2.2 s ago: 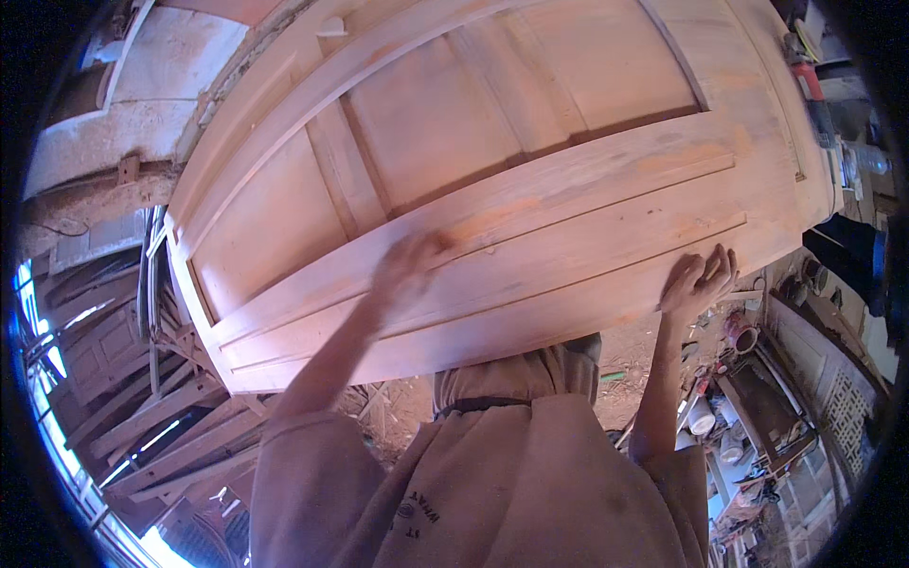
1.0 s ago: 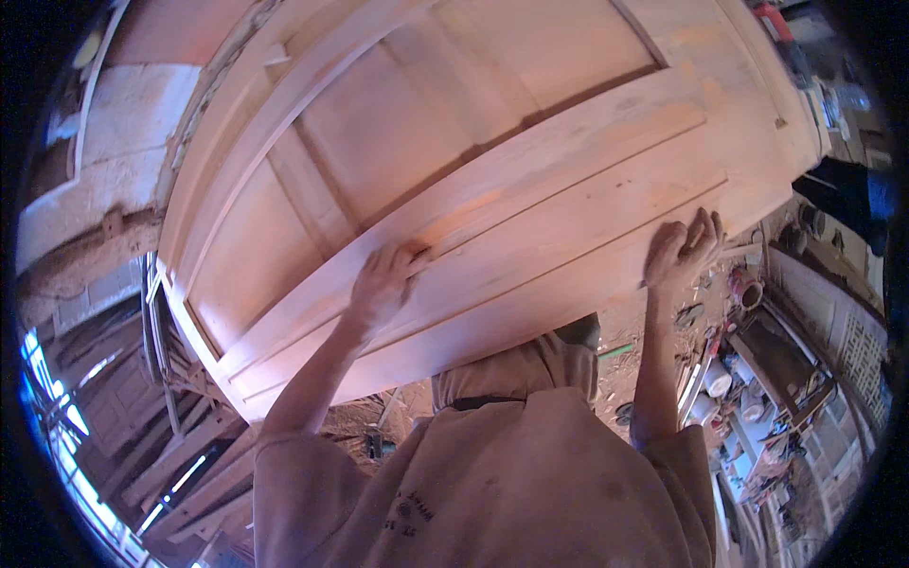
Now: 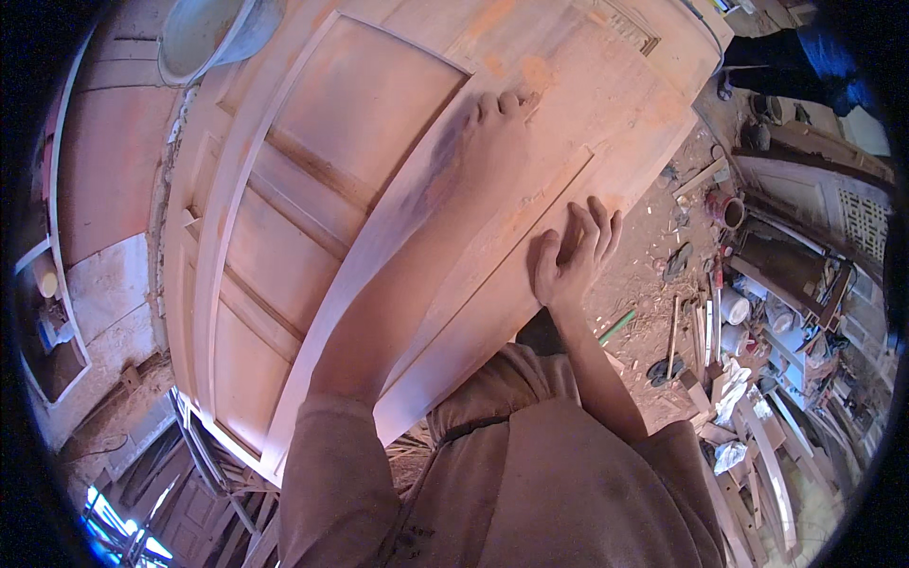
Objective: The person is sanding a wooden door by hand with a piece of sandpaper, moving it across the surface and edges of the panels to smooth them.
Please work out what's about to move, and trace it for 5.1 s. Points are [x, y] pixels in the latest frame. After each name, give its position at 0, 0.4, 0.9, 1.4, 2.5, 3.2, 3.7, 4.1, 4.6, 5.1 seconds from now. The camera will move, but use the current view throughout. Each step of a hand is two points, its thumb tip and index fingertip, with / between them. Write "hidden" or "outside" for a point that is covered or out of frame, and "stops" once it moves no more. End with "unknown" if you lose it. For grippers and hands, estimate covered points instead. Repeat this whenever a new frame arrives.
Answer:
folded piece of sandpaper: [521, 97] [500, 117] [500, 115] [529, 95] [326, 382] [467, 385] [431, 378] [410, 402] [386, 409] [387, 417]
left hand: [517, 133]/[520, 103] [497, 154]/[498, 123] [497, 152]/[504, 124] [519, 132]/[524, 110] [337, 396]/[331, 379] [451, 441]/[453, 424] [354, 460]/[357, 448] [352, 469]/[350, 454] [346, 464]/[346, 448] [348, 462]/[349, 448]
right hand: [555, 233]/[575, 205] [550, 234]/[574, 206] [550, 232]/[575, 203] [555, 230]/[579, 200] [561, 226]/[584, 199] [494, 392]/[480, 383] [453, 378]/[431, 377] [422, 401]/[407, 401] [406, 405]/[387, 406] [399, 417]/[385, 415]

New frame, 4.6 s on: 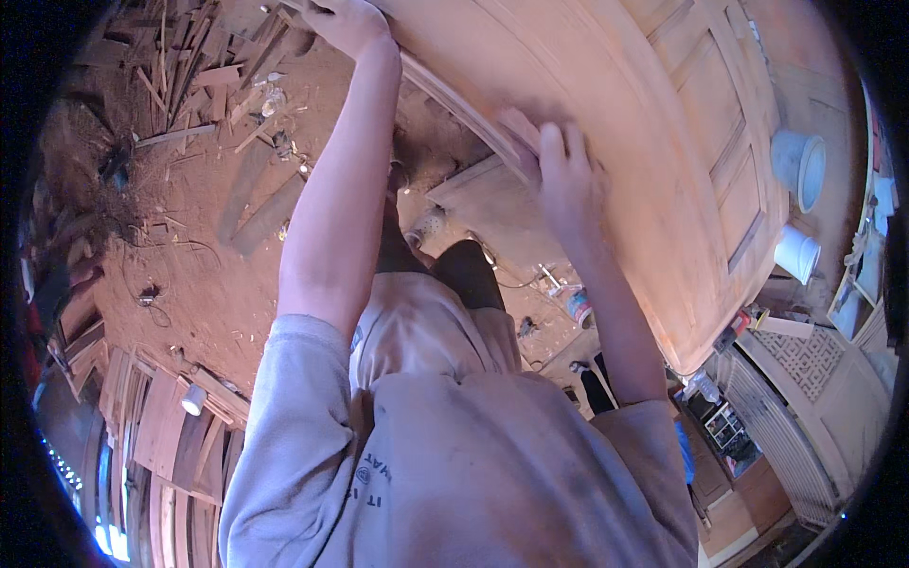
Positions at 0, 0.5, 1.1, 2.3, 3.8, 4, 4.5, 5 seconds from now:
folded piece of sandpaper: [521, 129] [522, 134] [527, 136] outside outside outside outside outside
left hand: outside outside/[324, 1] outside outside outside outside outside outside
right hand: [540, 171]/[558, 150] [529, 159]/[551, 145] [509, 134]/[528, 123] [354, 5]/outside outside [346, 4]/outside outside outside

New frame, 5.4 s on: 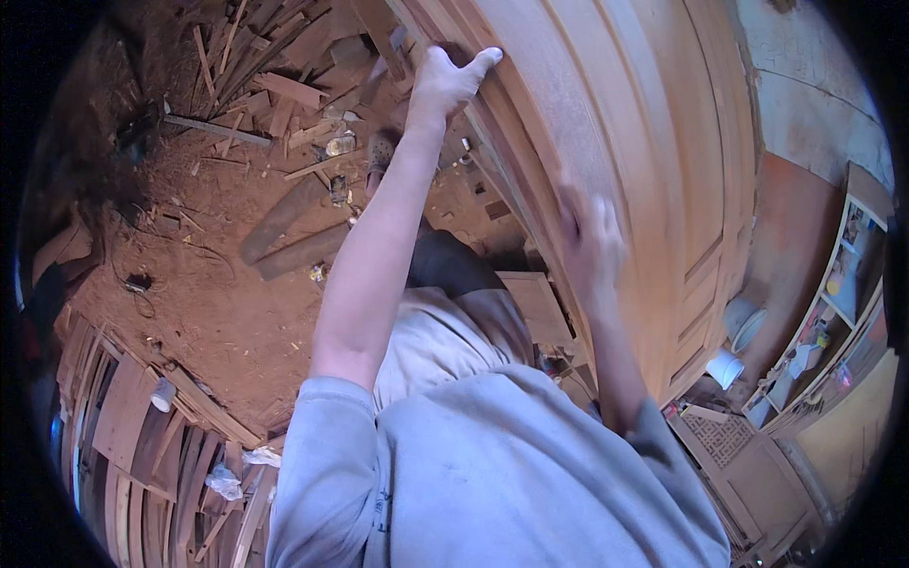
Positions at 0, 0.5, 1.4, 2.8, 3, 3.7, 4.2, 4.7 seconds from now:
folded piece of sandpaper: [571, 195] [543, 122] outside outside outside outside outside outside
left hand: [493, 53]/[457, 56] outside/[414, 9] outside outside outside outside outside outside
right hand: [565, 202]/[574, 198] [543, 136]/[560, 129] outside outside outside outside outside outside

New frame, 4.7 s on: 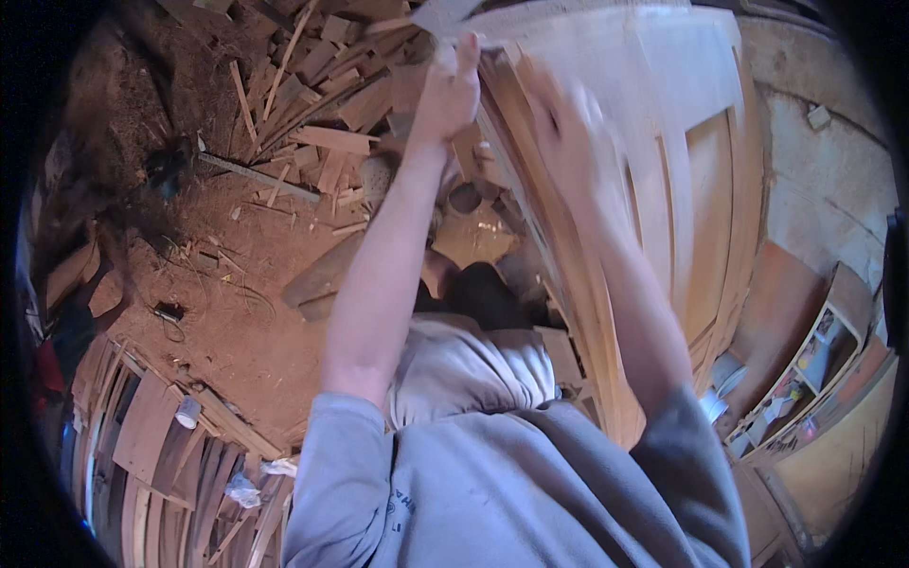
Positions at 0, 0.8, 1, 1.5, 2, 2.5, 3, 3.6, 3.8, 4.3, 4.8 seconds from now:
folded piece of sandpaper: [535, 75] [595, 274] [531, 63] [522, 43] [512, 25] [513, 65] [572, 211] [559, 237] [590, 375] [591, 265] [564, 164]
left hand: [469, 35]/[481, 41] [467, 34]/[474, 36] [464, 23]/[481, 30] [472, 25]/[484, 36] [456, 24]/[474, 39] [450, 30]/[466, 43] [458, 21]/[466, 38] [489, 44]/[462, 30] [520, 154]/[516, 125] [543, 107]/[513, 65] [535, 82]/[515, 44]
right hand: [532, 99]/[555, 97] [596, 284]/[603, 278] [536, 84]/[556, 85] [523, 60]/[542, 56] [509, 44]/[536, 48] [513, 89]/[524, 79] [565, 230]/[577, 225] [569, 259]/[573, 252] [582, 385]/[592, 380] [590, 283]/[597, 274] [569, 189]/[573, 186]

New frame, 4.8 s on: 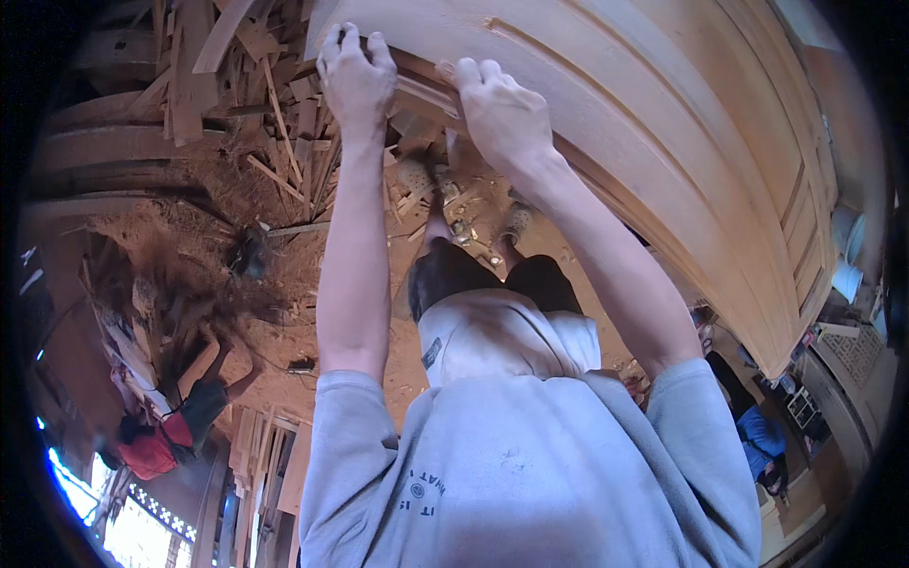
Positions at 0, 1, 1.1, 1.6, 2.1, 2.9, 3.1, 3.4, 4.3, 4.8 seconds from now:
folded piece of sandpaper: [447, 71] [671, 240] [667, 237] [632, 210] [624, 197] [691, 259] [725, 307] [695, 264] [728, 302] [712, 280]
left hand: [377, 34]/[348, 23] [515, 82]/[419, 73] [519, 93]/[432, 92] [515, 104]/[428, 101] [520, 104]/[445, 97] [649, 202]/[580, 188] [686, 239]/[625, 215] [687, 237]/[635, 211] [690, 227]/[647, 199] [679, 223]/[643, 201]
right hand: [472, 87]/[475, 82] [670, 248]/[684, 251] [665, 247]/[679, 248] [639, 223]/[639, 210] [643, 214]/[638, 203] [692, 269]/[696, 263] [721, 312]/[728, 304] [692, 277]/[699, 270] [724, 310]/[733, 307] [710, 289]/[716, 283]

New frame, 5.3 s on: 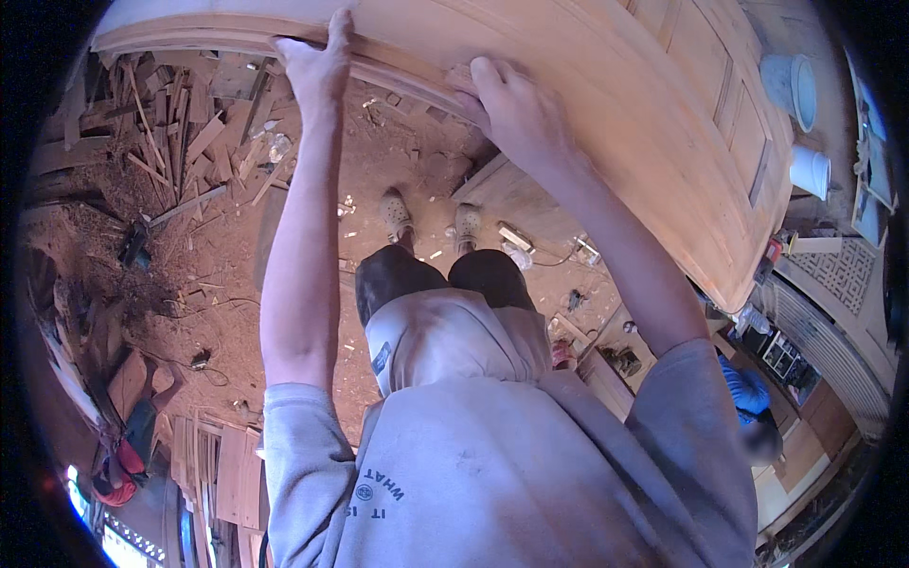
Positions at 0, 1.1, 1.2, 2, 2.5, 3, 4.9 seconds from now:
folded piece of sandpaper: [460, 77] [502, 104] [584, 162] [642, 217] [650, 225] [617, 189] [687, 263]
left hand: [346, 13]/[305, 25] [404, 65]/[344, 88] [450, 64]/[379, 68] [467, 65]/[398, 69] [462, 64]/[395, 62] [468, 67]/[414, 70] [614, 163]/[547, 130]
right hand: [473, 97]/[487, 79] [518, 119]/[520, 109] [583, 177]/[590, 172] [639, 227]/[647, 216] [648, 238]/[655, 225] [616, 206]/[623, 194] [677, 265]/[685, 257]

